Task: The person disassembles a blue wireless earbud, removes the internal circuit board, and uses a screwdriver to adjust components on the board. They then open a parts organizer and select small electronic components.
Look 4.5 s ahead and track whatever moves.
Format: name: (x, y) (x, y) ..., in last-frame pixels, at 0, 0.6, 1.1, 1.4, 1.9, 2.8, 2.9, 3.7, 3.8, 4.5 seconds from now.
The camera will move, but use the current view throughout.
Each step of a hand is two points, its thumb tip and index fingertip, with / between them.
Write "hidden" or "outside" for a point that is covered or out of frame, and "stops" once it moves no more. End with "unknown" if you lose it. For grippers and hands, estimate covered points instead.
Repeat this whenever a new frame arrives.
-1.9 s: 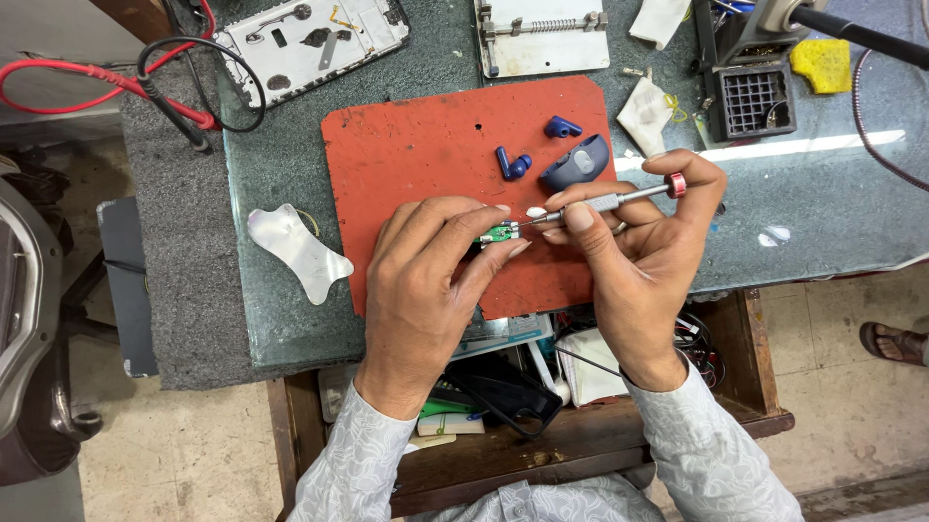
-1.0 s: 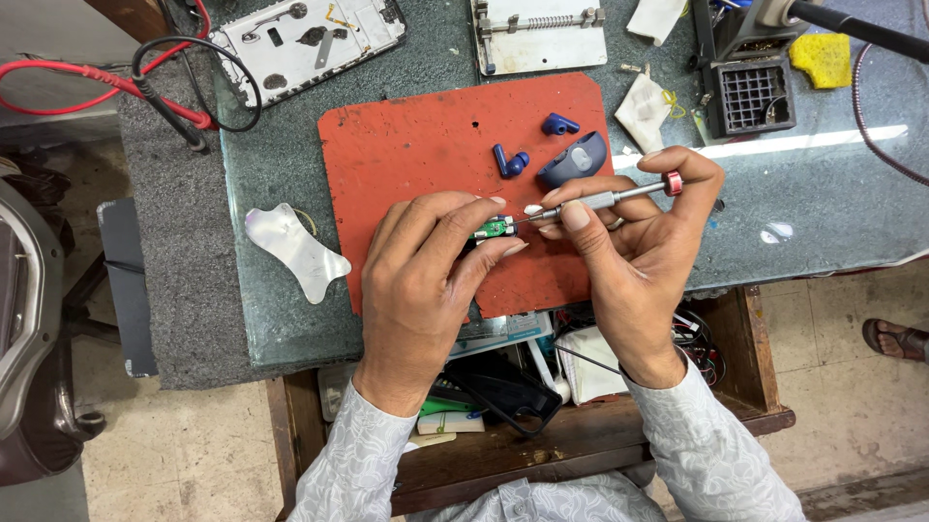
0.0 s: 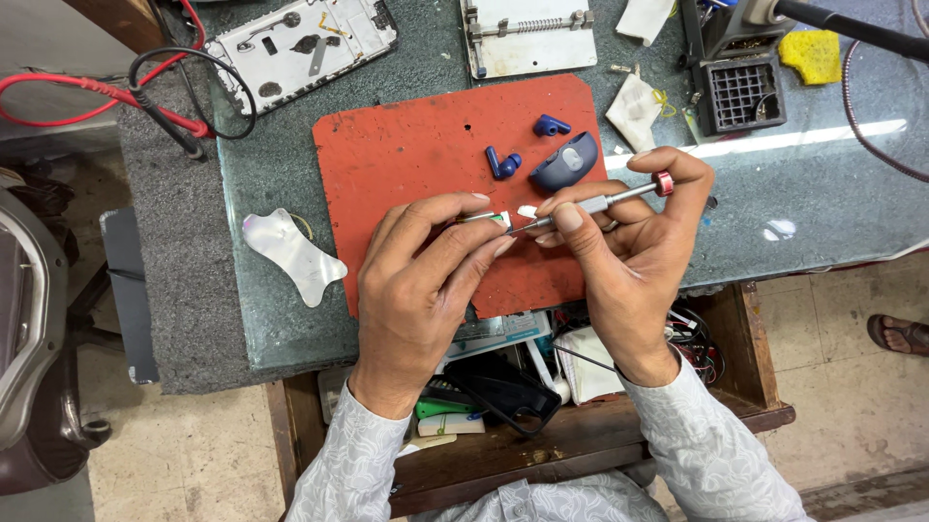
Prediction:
silver precision screwdriver with red cap: (592, 206) (589, 207) (592, 206) (596, 208) (596, 216) (557, 217) (555, 219) (589, 195) (601, 182) (594, 194)
blue earbud case insert with circuit board and battery: (491, 222) (495, 225) (496, 222) (494, 222) (492, 222) (481, 235) stops
right hand: (572, 205)/(635, 173) (566, 210)/(628, 177) (572, 208)/(634, 174) (575, 209)/(638, 183) (566, 219)/(639, 197) (530, 224)/(571, 167) (529, 226)/(567, 169) (561, 198)/(641, 130) (576, 181)/(656, 121) (574, 188)/(653, 141)

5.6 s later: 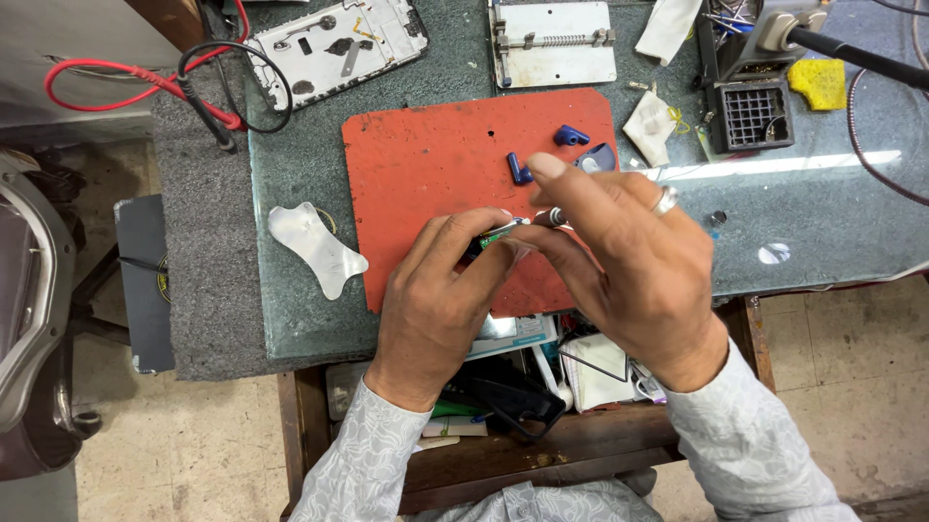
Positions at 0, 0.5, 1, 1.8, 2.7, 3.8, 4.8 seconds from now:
silver precision screwdriver with red cap: (555, 218) (552, 220) (557, 210) (548, 213) (546, 220) (695, 152) (695, 152)
blue earbud case insert with circuit board and battery: (498, 235) (497, 234) (498, 234) (498, 234) (483, 240) (510, 266) (492, 229)
left hand: (510, 257)/(512, 236) (514, 255)/(515, 235) (512, 255)/(512, 236) (512, 256)/(510, 237) (504, 264)/(506, 239) (533, 303)/(521, 220) (505, 249)/(496, 191)
right hand: (530, 222)/(555, 156) (543, 227)/(541, 182) (558, 211)/(557, 175) (551, 235)/(536, 191) (548, 222)/(554, 193) (689, 213)/(712, 214) (609, 352)/(589, 339)

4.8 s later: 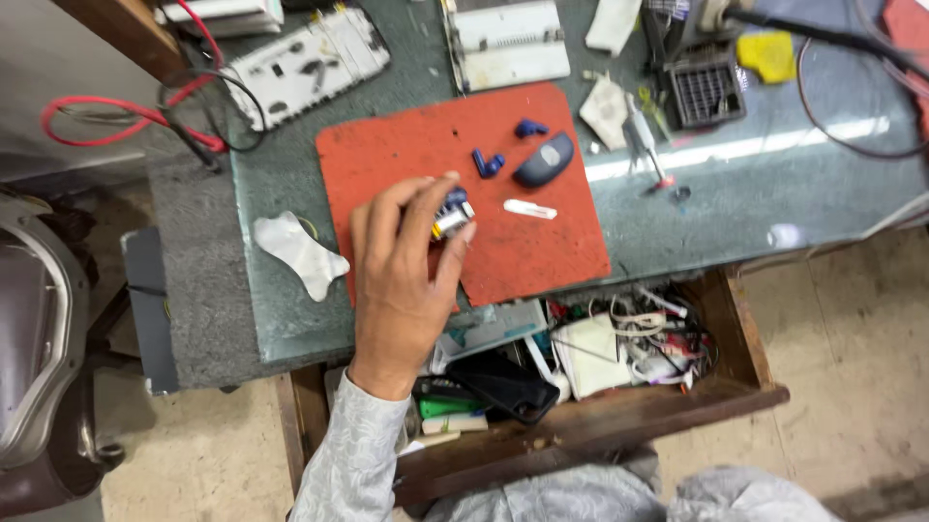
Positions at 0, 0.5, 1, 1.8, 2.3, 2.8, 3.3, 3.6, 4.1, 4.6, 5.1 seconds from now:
blue earbud case insert with circuit board and battery: (450, 215) (441, 197) (433, 203) (431, 191) (430, 200) (429, 200) (435, 196) (420, 203) (350, 167) (340, 159) (340, 159)
translucent plastic parts organizer box: hidden hidden hidden hidden hidden hidden (724, 318) (853, 493) (723, 366) (548, 297) (514, 257)
left hand: (466, 232)/(448, 179) (452, 213)/(433, 163) (452, 215)/(433, 169) (431, 222)/(430, 185) (430, 227)/(431, 191) (430, 227)/(428, 193) (434, 226)/(432, 187) (429, 215)/(421, 171) (369, 196)/(331, 138) (357, 231)/(330, 189) (461, 399)/(352, 294)
right hand: (553, 308)/(537, 300) (608, 322)/(582, 307) (718, 303)/(711, 286) (812, 192)/(789, 172) (668, 235)/(685, 218) (712, 220)/(696, 223) (794, 325)/(782, 318) (853, 436)/(870, 421) (824, 378)/(805, 332) (585, 377)/(581, 333) (508, 433)/(523, 410)

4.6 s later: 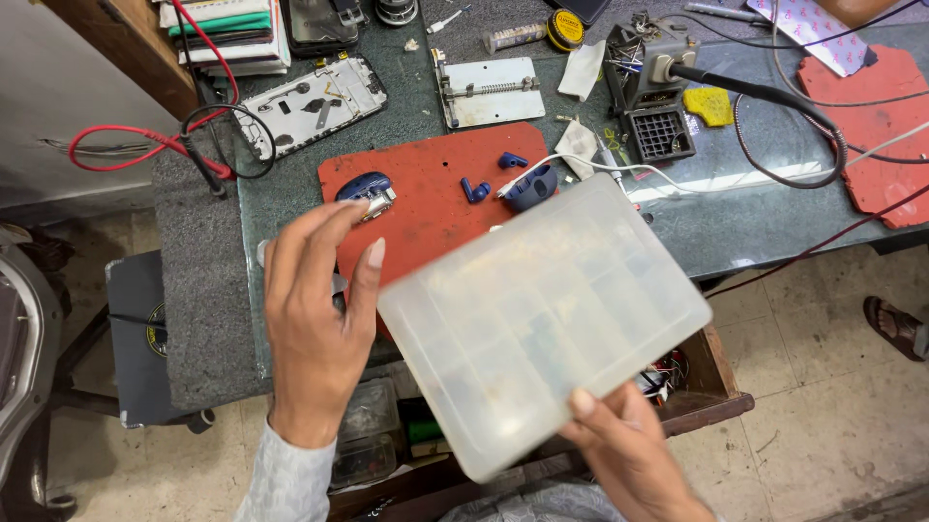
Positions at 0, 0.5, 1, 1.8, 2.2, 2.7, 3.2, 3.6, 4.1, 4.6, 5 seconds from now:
translucent plastic parts organizer box: (544, 322) (520, 278) (516, 280) (523, 278) (508, 278) (519, 281) (529, 287) (532, 292) (526, 285) stops
left hand: (381, 248)/(357, 210) (467, 412)/(370, 307) (455, 379)/(356, 296) (441, 372)/(338, 306) (446, 378)/(367, 300) (442, 360)/(385, 291) (422, 236)/(436, 194) (381, 231)/(390, 203) (396, 244)/(388, 247) (394, 239)/(394, 239) (396, 233)/(395, 234)
right hand: (580, 396)/(574, 357) (509, 449)/(522, 427) (504, 388)/(476, 337) (433, 381)/(406, 327) (629, 108)/(639, 42) (704, 98)/(759, 26) (692, 126)/(748, 56) (685, 112)/(697, 87) (675, 113)/(696, 74) (673, 108)/(701, 48) (673, 108)/(696, 58)

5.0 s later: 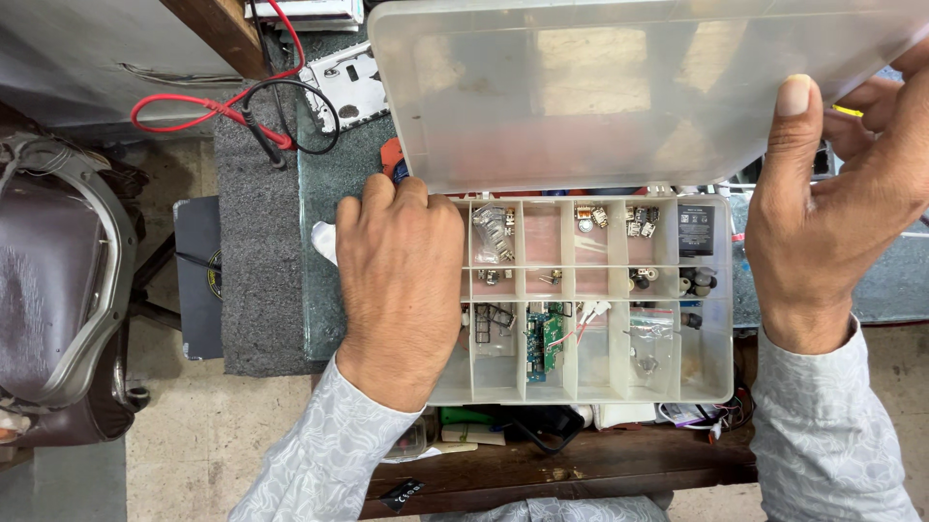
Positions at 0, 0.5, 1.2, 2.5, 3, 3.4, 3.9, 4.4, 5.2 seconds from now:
clear strip of small connectors: hidden (409, 221) (386, 276) (400, 201) (382, 207) (371, 221) (428, 210) hidden hidden
tiny metal connector: hidden hidden hidden hidden hidden hidden (475, 197) (580, 318) (555, 390)
left hand: (435, 231)/(433, 232) (409, 244)/(396, 227) (380, 274)/(373, 280) (385, 192)/(412, 157) (363, 196)/(407, 162) (355, 217)/(397, 175) (432, 230)/(429, 189) (430, 279)/(417, 266) (555, 410)/(555, 374)
right hand: (800, 124)/(853, 65) (782, 139)/(856, 77) (736, 144)/(809, 66) (458, 229)/(476, 230) (462, 222)/(469, 235) (455, 224)/(469, 226) (500, 211)/(495, 194) (606, 333)/(598, 316) (574, 388)/(558, 372)

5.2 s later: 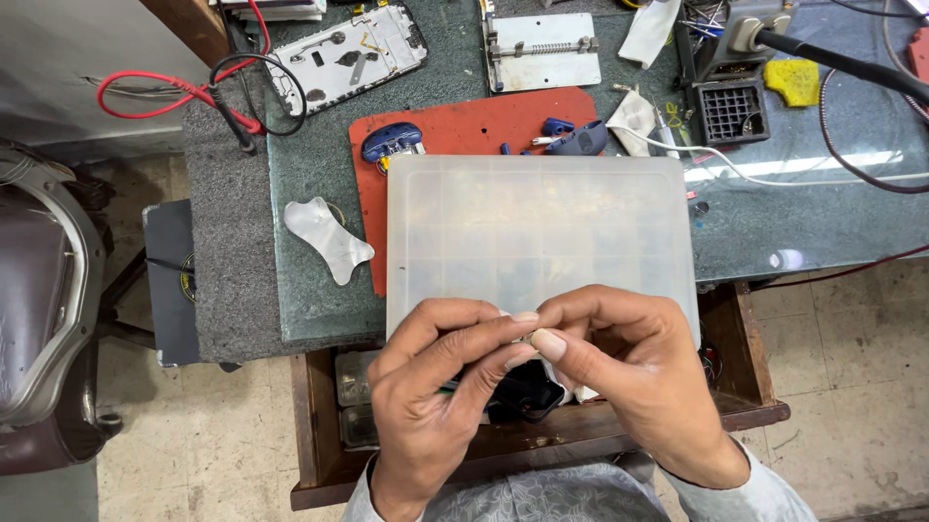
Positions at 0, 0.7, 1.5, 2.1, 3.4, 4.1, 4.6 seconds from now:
tiny metal connector: (528, 338) (534, 343) (542, 363) (543, 369) (389, 272) (402, 169) (408, 166)
left hand: (528, 354)/(526, 317) (524, 350)/(515, 332) (540, 377)/(539, 351) (537, 380)/(535, 355) (376, 284)/(381, 272) (394, 174)/(393, 182) (403, 171)/(398, 175)
right hand: (547, 337)/(532, 325) (552, 344)/(536, 335) (554, 352)/(559, 339) (555, 355)/(557, 343) (650, 153)/(655, 68) (576, 110)/(573, 93) (515, 231)/(493, 215)

